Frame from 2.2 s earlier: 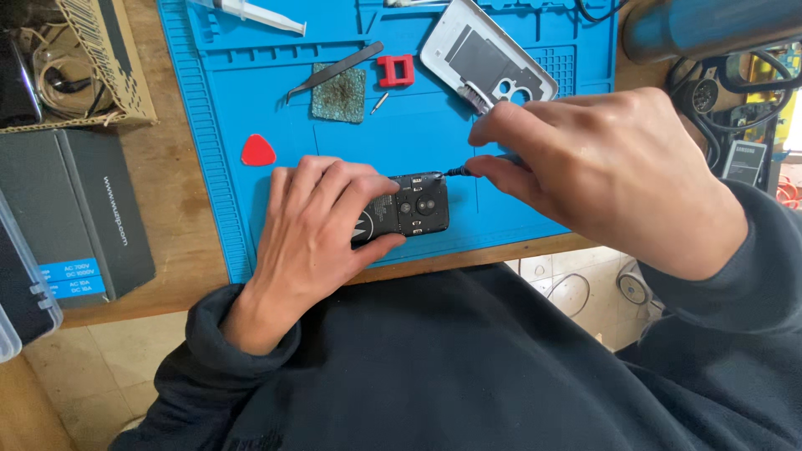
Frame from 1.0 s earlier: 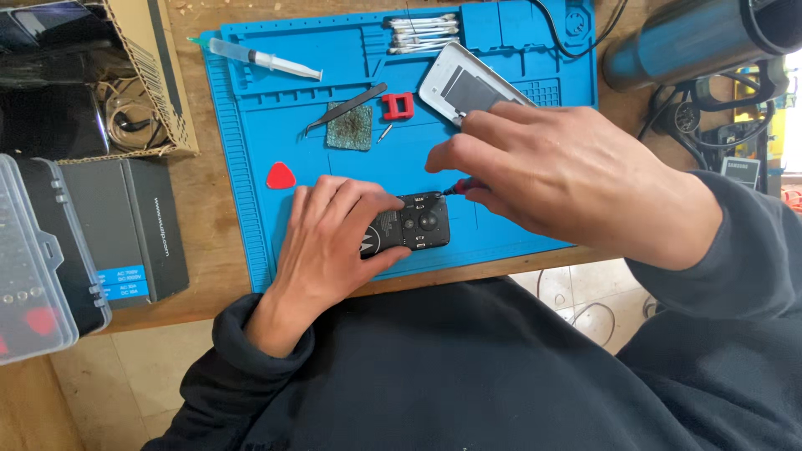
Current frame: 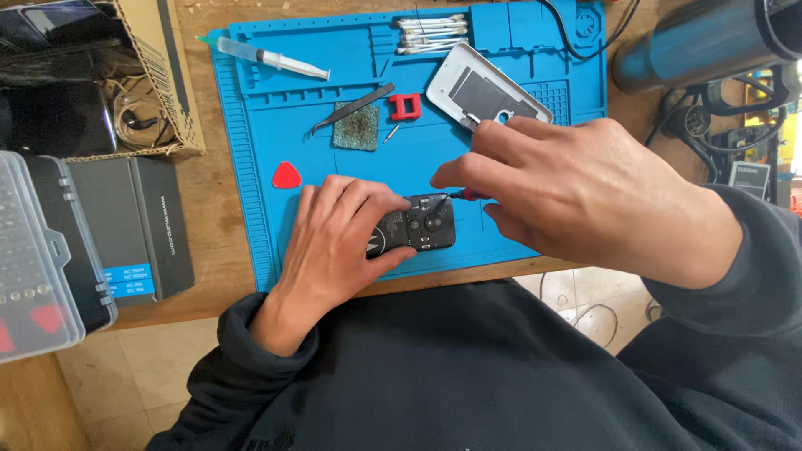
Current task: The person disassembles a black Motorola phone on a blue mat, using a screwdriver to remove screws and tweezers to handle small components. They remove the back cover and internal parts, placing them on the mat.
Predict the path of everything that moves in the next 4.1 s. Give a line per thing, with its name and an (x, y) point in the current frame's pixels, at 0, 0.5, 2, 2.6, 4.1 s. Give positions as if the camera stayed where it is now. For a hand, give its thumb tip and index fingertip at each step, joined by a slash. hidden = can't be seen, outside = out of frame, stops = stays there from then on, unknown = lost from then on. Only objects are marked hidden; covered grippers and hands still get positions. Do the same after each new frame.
red and black screwdriver: (482, 193) (490, 189) (512, 185) (541, 193) (381, 251)
left hand: (412, 251)/(400, 208) (413, 252)/(402, 207) (417, 250)/(402, 207) (415, 249)/(401, 207) (413, 265)/(404, 246)
right hand: (495, 198)/(450, 177) (472, 216)/(442, 166) (499, 217)/(500, 175) (546, 192)/(557, 186) (394, 173)/(394, 143)

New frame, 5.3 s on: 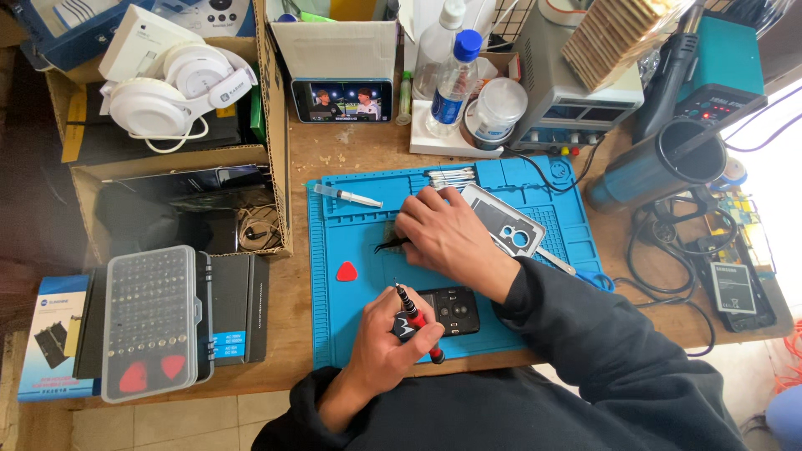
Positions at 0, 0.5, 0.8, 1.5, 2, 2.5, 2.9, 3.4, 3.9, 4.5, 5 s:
red and black screwdriver: (419, 322) (422, 315) (423, 306) (413, 306) (413, 312) (424, 311) (428, 313) (428, 314) (428, 313) (433, 314) (449, 310)
black curved tweezers: (399, 242) (474, 247) (486, 260) (491, 251) (479, 266) (480, 279) (483, 283) (493, 264) (496, 273) (495, 289) (494, 301)
left hand: (438, 324)/(430, 328) (442, 316)/(433, 321) (439, 312)/(414, 319) (428, 308)/(409, 316) (424, 312)/(399, 323) (442, 313)/(411, 324) (448, 317)/(417, 327) (447, 319)/(418, 325) (448, 319)/(419, 324) (451, 321)/(424, 326) (470, 322)/(440, 319)
right hand: (410, 243)/(411, 228) (476, 257)/(482, 249) (483, 262)/(487, 254) (494, 263)/(481, 259) (490, 270)/(478, 261) (473, 284)/(474, 271) (475, 284)/(475, 278) (502, 268)/(485, 262) (488, 273)/(477, 275) (472, 281)/(469, 289) (459, 300)/(462, 303)

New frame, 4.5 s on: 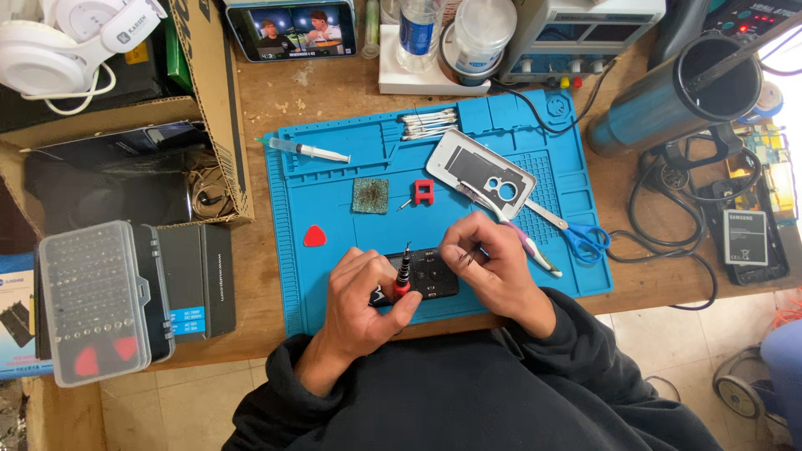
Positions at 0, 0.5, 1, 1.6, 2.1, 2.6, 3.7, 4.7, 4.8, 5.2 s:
red and black screwdriver: (402, 286) (419, 282) (428, 267) (439, 258) (435, 264) (435, 262) (426, 264) (378, 239) stops
black curved tweezers: (474, 254) (469, 270) (476, 261) (484, 257) (480, 260) (478, 260) (474, 262) (487, 211) (483, 212) (480, 219)
left hand: (420, 294)/(393, 298) (440, 296)/(410, 291) (435, 286)/(421, 272) outside outside (347, 437)/outside (438, 290)/(427, 266) (381, 261)/(403, 249) (383, 260)/(401, 250) (369, 255)/(398, 255)
right hand: (446, 248)/(444, 255) (429, 272)/(434, 273) (425, 276)/(428, 263) (444, 263)/(451, 251) (439, 265)/(443, 250) (438, 263)/(443, 248) (425, 265)/(429, 254) (483, 221)/(445, 217) (490, 222)/(447, 215) (489, 226)/(461, 228)

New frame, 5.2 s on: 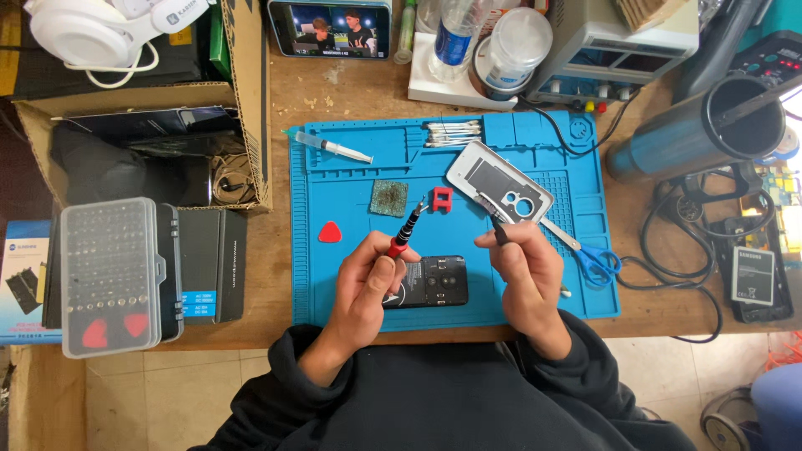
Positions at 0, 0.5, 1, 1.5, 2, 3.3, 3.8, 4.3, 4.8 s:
red and black screwdriver: (397, 248) (401, 250) (404, 256) (408, 259) (408, 259) (408, 259) (408, 260) (406, 258) (423, 264)
black curved tweezers: (500, 233) (503, 222) (495, 241) (501, 242) (495, 247) (502, 256) (497, 251) (488, 256) (487, 235)
left hand: (388, 258)/(414, 261) (399, 261)/(412, 251) (394, 259)/(416, 256) (400, 263)/(416, 259) (400, 263)/(416, 259) (399, 262)/(415, 258) (399, 264)/(415, 259) (394, 260)/(414, 258) (422, 272)/(426, 262)
right hand: (509, 241)/(480, 240) (505, 233)/(496, 219) (497, 244)/(489, 235) (511, 246)/(501, 239) (503, 251)/(495, 247) (511, 253)/(497, 256) (509, 252)/(499, 263) (498, 257)/(495, 261) (507, 243)/(508, 237)

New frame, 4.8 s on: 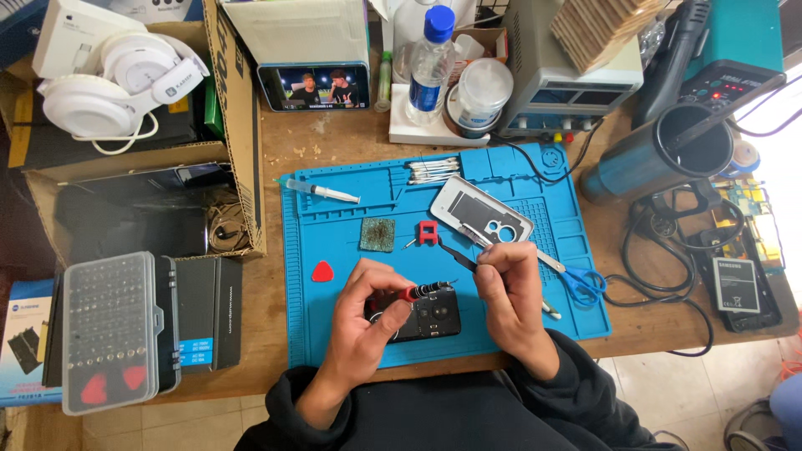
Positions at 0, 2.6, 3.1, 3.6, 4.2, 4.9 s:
red and black screwdriver: (407, 294) (455, 265) (455, 267) (454, 264) stops
right hand: (486, 268)/(487, 263) (459, 299)/(464, 299) (459, 299)/(466, 299) (457, 295)/(465, 296) (452, 295)/(460, 294) (455, 294)/(459, 289)

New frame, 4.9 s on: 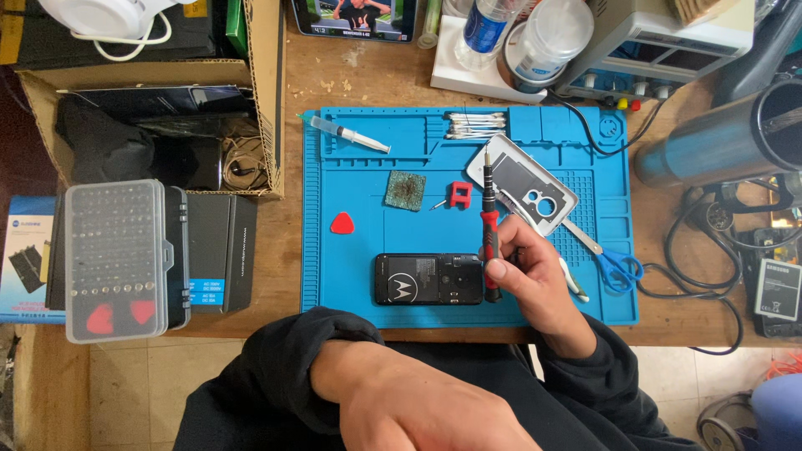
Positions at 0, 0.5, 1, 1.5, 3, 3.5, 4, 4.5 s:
red and black screwdriver: (490, 225) (489, 226) (477, 229) (447, 242) (426, 250) (432, 257) (414, 257) (381, 240)
black curved tweezers: hidden hidden hidden hidden (475, 259) (472, 260) (469, 261) (458, 254)
right hand: (489, 264)/(491, 259) (488, 262)/(490, 258) (466, 263)/(466, 264) (445, 277)/(451, 251) (458, 263)/(470, 255) (450, 278)/(450, 216) (443, 274)/(449, 235) (458, 264)/(458, 253)

